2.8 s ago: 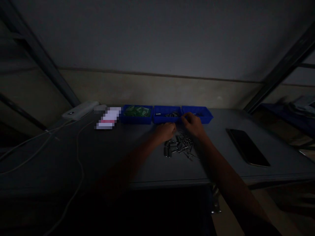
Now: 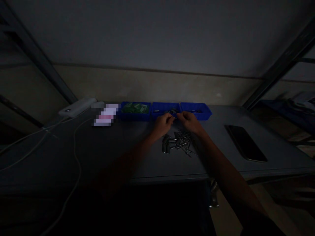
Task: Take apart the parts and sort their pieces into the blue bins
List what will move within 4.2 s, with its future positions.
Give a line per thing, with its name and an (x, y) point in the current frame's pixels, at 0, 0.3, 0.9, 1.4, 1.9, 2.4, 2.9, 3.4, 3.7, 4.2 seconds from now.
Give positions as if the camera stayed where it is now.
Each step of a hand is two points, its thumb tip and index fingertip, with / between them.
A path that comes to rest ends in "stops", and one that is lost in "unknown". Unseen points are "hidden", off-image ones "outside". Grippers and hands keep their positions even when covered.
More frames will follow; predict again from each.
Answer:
small metal pin part: hidden hidden (177, 127) (176, 117) (176, 116) (175, 116) (176, 117) hidden hidden hidden
left hand: (174, 118)/(174, 121) (174, 120)/(174, 119) (175, 125)/(177, 127) (174, 118)/(174, 118) (173, 118)/(174, 119) (173, 116)/(173, 122) (174, 119)/(174, 119) (167, 127)/(168, 128) (169, 120)/(170, 119) (167, 116)/(167, 122)
right hand: (177, 113)/(181, 120) (177, 114)/(182, 121) (184, 108)/(187, 118) (177, 114)/(182, 122) (178, 112)/(182, 121) (177, 114)/(180, 119) (178, 113)/(183, 121) (189, 107)/(191, 110) (171, 116)/(174, 124) (171, 118)/(173, 120)

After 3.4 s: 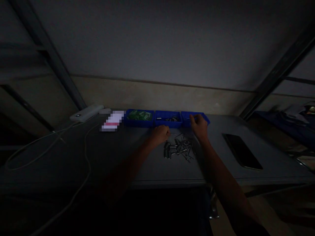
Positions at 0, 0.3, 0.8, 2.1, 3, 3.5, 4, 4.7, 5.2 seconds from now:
metal sleeve part: hidden hidden (163, 141) (163, 141) (162, 140) (167, 128) (170, 125) (178, 122) hidden
left hand: (169, 134)/(170, 135) (170, 127)/(172, 127) (169, 123)/(169, 129) (170, 121)/(169, 128) (163, 143)/(162, 140) (166, 128)/(166, 127) (167, 121)/(167, 131) (167, 141)/(170, 137) (167, 131)/(169, 130)
right hand: (190, 116)/(191, 119) (173, 124)/(175, 131) (173, 125)/(174, 128) (174, 123)/(176, 127) (195, 116)/(200, 113) (168, 127)/(168, 134) (170, 126)/(170, 127) (179, 122)/(179, 124) (175, 121)/(175, 125)

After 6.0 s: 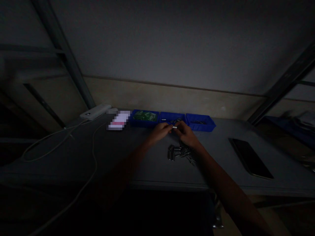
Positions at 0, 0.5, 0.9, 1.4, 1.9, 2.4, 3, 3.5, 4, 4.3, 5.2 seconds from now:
shiny metal sleeve part: (174, 127) (175, 126) (174, 125) (182, 121) (180, 119) stops
metal sleeve part: hidden hidden hidden hidden (176, 130) (175, 127) (174, 126) (174, 127) (176, 128) (176, 127) (184, 120)
left hand: (172, 125)/(172, 131) (173, 124)/(174, 129) (174, 126)/(174, 128) (178, 140)/(183, 138) (175, 134)/(177, 134) (173, 125)/(172, 133) (173, 124)/(174, 129) (173, 122)/(174, 130) (175, 129)/(175, 131) (175, 126)/(174, 131) (179, 144)/(178, 142)
right hand: (174, 129)/(174, 127) (176, 126)/(175, 131) (176, 125)/(175, 128) (184, 122)/(184, 122) (177, 125)/(177, 131) (174, 128)/(175, 133) (175, 126)/(175, 127) (175, 125)/(176, 132) (176, 126)/(175, 132) (176, 126)/(175, 132) (184, 122)/(185, 119)

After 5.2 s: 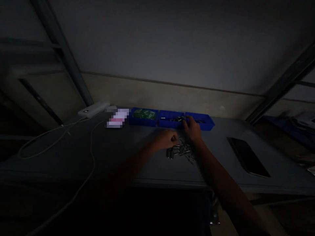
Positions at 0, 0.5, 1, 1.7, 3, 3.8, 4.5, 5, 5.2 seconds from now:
small metal pin part: hidden (174, 134) (173, 125) (173, 126) hidden hidden hidden hidden hidden
left hand: (177, 142)/(177, 140) (171, 137)/(174, 140) (171, 123)/(171, 128) (172, 123)/(171, 129) (171, 133)/(175, 132) (175, 125)/(176, 125) (176, 125)/(177, 125) (179, 141)/(181, 142) (174, 131)/(177, 132)
right hand: (184, 121)/(185, 117) (176, 126)/(175, 129) (176, 126)/(175, 130) (175, 126)/(175, 128) (179, 126)/(178, 132) (180, 121)/(181, 130) (179, 122)/(181, 129) (199, 117)/(200, 119) (188, 118)/(188, 124)

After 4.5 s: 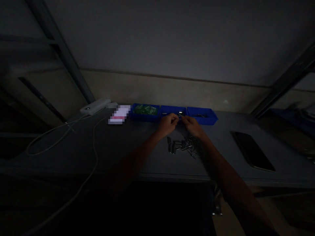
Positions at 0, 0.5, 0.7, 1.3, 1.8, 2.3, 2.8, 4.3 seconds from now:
small metal pin part: hidden hidden (179, 126) (179, 119) (179, 118) (180, 119) (191, 115) hidden
left hand: (177, 120)/(179, 120) (181, 136)/(184, 138) (176, 126)/(179, 127) (178, 118)/(178, 122) (178, 118)/(178, 120) (179, 122)/(179, 119) (183, 132)/(184, 132) (176, 119)/(177, 120)
right hand: (181, 117)/(183, 124) (202, 111)/(202, 114) (189, 113)/(189, 119) (182, 120)/(183, 123) (180, 118)/(183, 122) (182, 116)/(186, 123) (191, 113)/(192, 116) (181, 117)/(185, 125)

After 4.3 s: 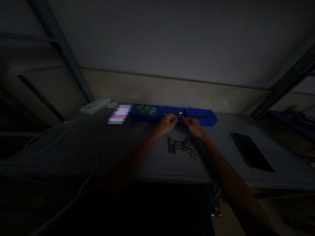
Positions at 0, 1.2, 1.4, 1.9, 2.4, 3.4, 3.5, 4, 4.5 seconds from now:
thin metal rod part: hidden hidden hidden hidden (176, 135) (178, 121) stops
left hand: (177, 120)/(178, 121) (177, 117)/(177, 123) (178, 119)/(179, 121) (177, 119)/(178, 123) (178, 139)/(178, 138) (178, 122)/(178, 121) (176, 119)/(176, 122) (174, 118)/(174, 124) (174, 116)/(174, 121)
right hand: (182, 118)/(185, 125) (181, 119)/(184, 123) (183, 117)/(184, 125) (182, 118)/(183, 123) (198, 111)/(200, 119) (180, 120)/(182, 125) (181, 119)/(182, 124) (180, 119)/(182, 125) (181, 122)/(181, 125)

